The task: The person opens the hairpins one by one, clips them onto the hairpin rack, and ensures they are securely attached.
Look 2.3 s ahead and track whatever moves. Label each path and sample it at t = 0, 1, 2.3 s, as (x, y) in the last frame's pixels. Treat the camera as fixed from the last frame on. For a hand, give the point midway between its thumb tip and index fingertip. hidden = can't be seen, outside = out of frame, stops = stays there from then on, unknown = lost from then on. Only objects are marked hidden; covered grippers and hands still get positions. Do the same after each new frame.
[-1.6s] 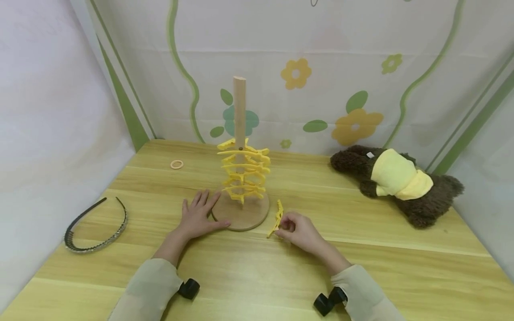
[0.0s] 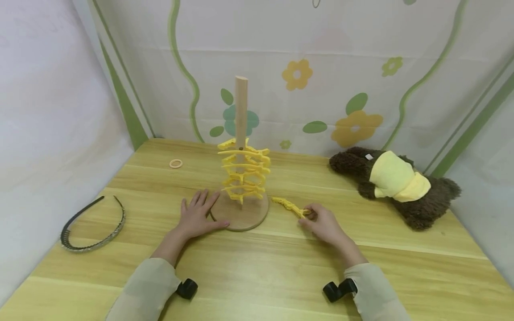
yellow hair clip: (291, 207) (295, 146) (244, 135)
right hand: (302, 217) (316, 154) (267, 137)

